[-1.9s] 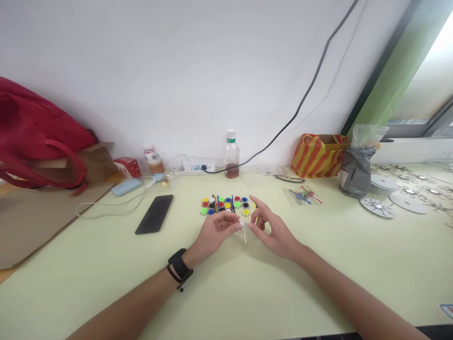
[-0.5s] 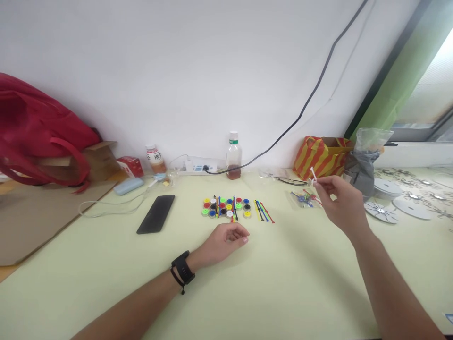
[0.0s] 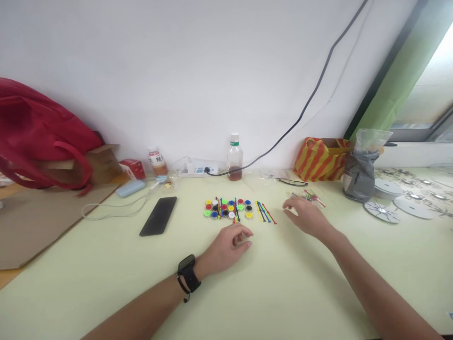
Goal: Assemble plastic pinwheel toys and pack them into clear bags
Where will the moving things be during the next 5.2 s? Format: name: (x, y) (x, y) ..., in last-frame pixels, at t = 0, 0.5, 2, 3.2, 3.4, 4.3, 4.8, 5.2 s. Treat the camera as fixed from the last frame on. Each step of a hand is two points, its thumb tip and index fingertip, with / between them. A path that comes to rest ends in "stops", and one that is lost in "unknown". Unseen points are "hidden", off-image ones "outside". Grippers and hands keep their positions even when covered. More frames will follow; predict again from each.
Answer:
white plastic spinner: (310, 200) (303, 218) stops
yellow round base: (248, 215) (248, 215) (247, 228) (245, 227) (247, 229) (247, 226) stops
yellow plastic arrow: (260, 214) (260, 215) (251, 221) (251, 227) (251, 229) (248, 233) (248, 228) (248, 227)
left hand: (251, 244)/(252, 239) (250, 247)/(253, 245) (247, 233)/(247, 226) (247, 234)/(248, 225) (247, 235)/(250, 228) (245, 229)/(244, 223) stops
right hand: (288, 211)/(285, 211) (261, 207)/(259, 212) (257, 222)/(245, 228) (253, 223)/(256, 226) (253, 224)/(255, 224) (258, 222)/(253, 202) (252, 223)/(255, 222) (251, 226)/(249, 224)

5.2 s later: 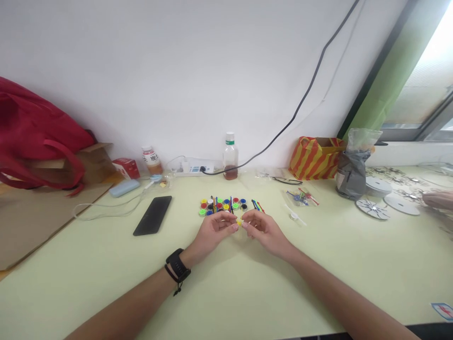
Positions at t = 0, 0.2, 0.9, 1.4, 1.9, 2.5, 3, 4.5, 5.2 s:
yellow round base: (239, 223) (240, 223) (277, 215) (276, 213) (281, 215) (290, 217) stops
yellow plastic arrow: (240, 225) (241, 224) (275, 213) (274, 212) (281, 214) (293, 219) stops
black round base: (244, 206) (244, 206) (244, 206) (244, 206) (244, 206) (244, 206) (244, 206) (245, 217) (237, 230)
black plastic arrow: (254, 205) (254, 205) (254, 205) (254, 205) (254, 205) (251, 222) (251, 209) (256, 216) (243, 215)
left hand: (239, 227)/(237, 221) (239, 228)/(236, 222) (242, 233)/(242, 228) (243, 235)/(243, 231) (243, 235)/(243, 233) (243, 235)/(244, 232) (243, 235)/(243, 233) (242, 234)/(243, 230) (242, 235)/(242, 229)
right hand: (243, 224)/(242, 222) (242, 227)/(240, 224) (281, 212)/(281, 216) (281, 218)/(283, 218) (280, 213)/(275, 209) (257, 220)/(255, 224) (260, 210)/(257, 210) (261, 220)/(255, 220) (254, 216)/(252, 219)

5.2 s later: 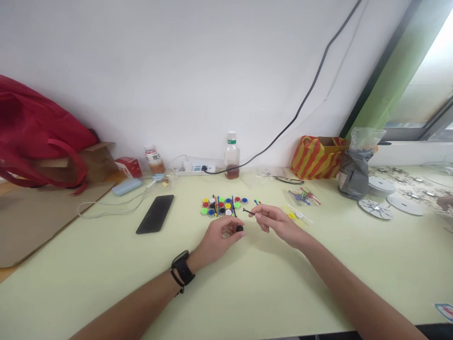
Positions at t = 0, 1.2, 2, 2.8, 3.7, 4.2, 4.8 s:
black plastic arrow: (251, 212) (238, 227) (239, 228) (240, 232) (245, 229) stops
left hand: (245, 233)/(244, 228) (242, 229)/(244, 221) (242, 230)/(243, 223) (244, 234)/(242, 231) (243, 230)/(241, 224) (240, 226)/(238, 219) (243, 232)/(240, 225)
right hand: (256, 215)/(254, 217) (248, 223)/(249, 226) (251, 227)/(249, 225) (248, 227)/(248, 228) (255, 217)/(250, 205) (249, 222)/(264, 237) (245, 228)/(247, 229)

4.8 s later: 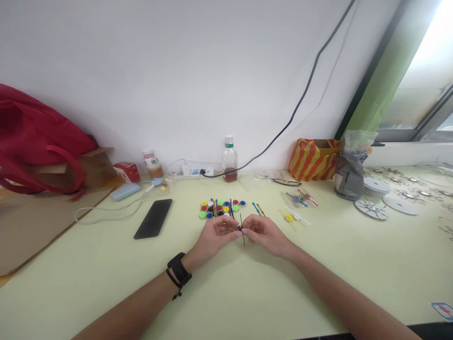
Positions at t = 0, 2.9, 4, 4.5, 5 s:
black round base: (240, 228) (278, 213) stops
black plastic arrow: (242, 230) (280, 213) stops
green round base: (236, 208) (247, 213) (235, 224) stops
green plastic arrow: (258, 209) (258, 209) (259, 209) (254, 207) (235, 225)
left hand: (241, 235)/(238, 228) (247, 215)/(248, 217) (239, 232)/(237, 223) (238, 230)/(236, 222) (240, 233)/(240, 224)
right hand: (242, 231)/(244, 232) (284, 195)/(278, 199) (263, 210)/(261, 214) (255, 210)/(254, 206) (239, 226)/(236, 229)

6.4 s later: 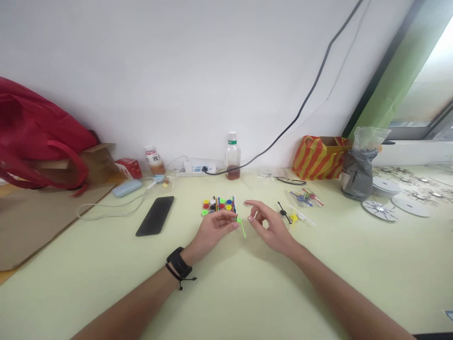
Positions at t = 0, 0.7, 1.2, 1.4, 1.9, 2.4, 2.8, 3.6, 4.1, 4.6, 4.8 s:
green round base: (239, 221) (241, 221) (260, 203) (275, 204) (277, 208) (279, 211) hidden hidden hidden hidden (282, 212)
green plastic arrow: (243, 228) (241, 223) (262, 206) (278, 207) (278, 209) (278, 210) hidden hidden hidden hidden (284, 214)
blue round base: (254, 202) (254, 202) (254, 202) (254, 202) (254, 202) (254, 202) (254, 202) (254, 202) (255, 202) (256, 211) (246, 227)
blue plastic arrow: (264, 212) (264, 212) (264, 212) (264, 212) (264, 212) (264, 212) (263, 212) (262, 206) (261, 206) (263, 215) (254, 230)
left hand: (238, 225)/(238, 218) (239, 227)/(238, 221) (240, 225)/(239, 219) (241, 227)/(240, 224) (242, 230)/(241, 230) (243, 231)/(242, 232) (243, 232)/(242, 233) (244, 232)/(243, 234) (244, 232)/(243, 234) (243, 232)/(244, 232) (245, 235)/(245, 225)
right hand: (251, 219)/(246, 204) (242, 224)/(244, 224) (263, 205)/(263, 207) (279, 206)/(276, 207) (282, 212)/(282, 214) (276, 209)/(274, 210) (269, 215)/(267, 219) (265, 210)/(259, 207) (265, 209)/(260, 209) (265, 218)/(263, 219) (258, 231)/(257, 233)

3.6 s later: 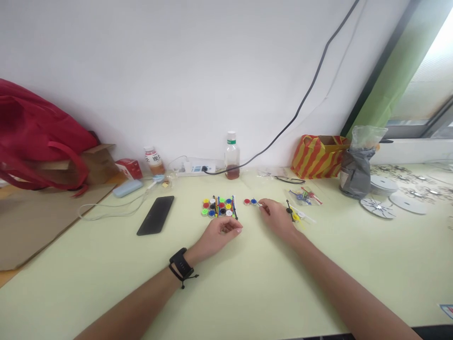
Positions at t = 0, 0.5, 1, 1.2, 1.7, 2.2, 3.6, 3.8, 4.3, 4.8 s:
blue round base: (253, 201) (254, 201) (255, 210) (246, 225) (241, 233) (239, 225) stops
blue plastic arrow: (260, 204) (259, 204) (262, 212) (252, 226) (246, 232) (243, 233) (247, 225) (247, 225) (241, 223) (236, 225)
left hand: (243, 230)/(242, 232) (243, 230)/(242, 232) (243, 230)/(243, 230) (244, 233)/(244, 223) (245, 237)/(243, 233) (241, 227)/(243, 223) (243, 232)/(244, 224) (243, 232)/(244, 224) (244, 233)/(242, 228) (241, 230)/(238, 227)
right hand: (264, 209)/(258, 205) (264, 208)/(259, 208) (264, 216)/(262, 217) (257, 229)/(256, 231) (258, 236)/(253, 235) (248, 224)/(248, 227) (243, 226)/(245, 230) (242, 226)/(244, 230) (242, 225)/(240, 217) (247, 217)/(242, 212)

